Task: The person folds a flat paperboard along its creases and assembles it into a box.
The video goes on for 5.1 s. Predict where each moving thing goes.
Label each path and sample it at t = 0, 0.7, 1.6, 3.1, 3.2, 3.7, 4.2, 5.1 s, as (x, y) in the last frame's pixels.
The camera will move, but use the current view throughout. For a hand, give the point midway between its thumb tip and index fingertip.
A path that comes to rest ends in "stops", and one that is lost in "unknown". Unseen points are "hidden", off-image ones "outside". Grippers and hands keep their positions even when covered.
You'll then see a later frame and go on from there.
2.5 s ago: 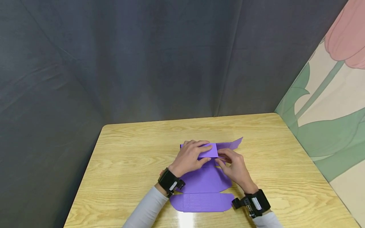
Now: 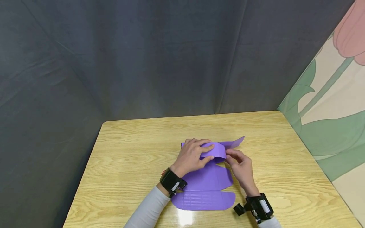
right hand: (230, 154) (225, 155) (223, 155) (239, 146) (239, 148) (232, 156) (229, 157) (227, 158)

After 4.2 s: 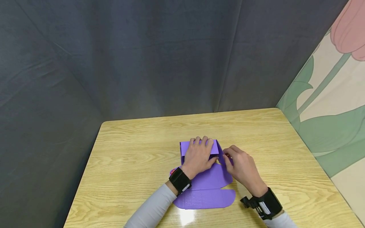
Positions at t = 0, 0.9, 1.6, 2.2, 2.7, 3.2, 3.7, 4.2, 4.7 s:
purple paperboard box: (206, 174) (206, 174) (203, 173) (200, 170) stops
left hand: (217, 150) (218, 151) (214, 149) (198, 150) stops
right hand: (228, 155) (225, 156) (224, 157) (222, 158) (224, 156) (218, 155) (217, 154) (215, 150) (214, 148)

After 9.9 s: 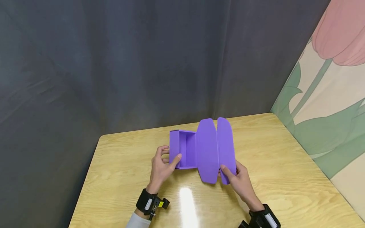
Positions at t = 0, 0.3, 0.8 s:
right hand: (226, 163) (229, 154) (228, 148)

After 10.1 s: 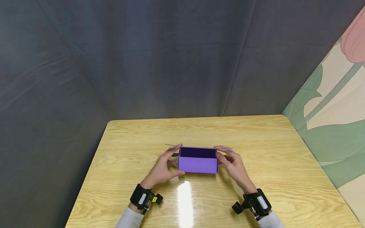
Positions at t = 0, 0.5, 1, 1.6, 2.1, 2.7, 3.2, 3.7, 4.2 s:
right hand: (220, 152) (216, 157) (217, 156) (217, 158) stops

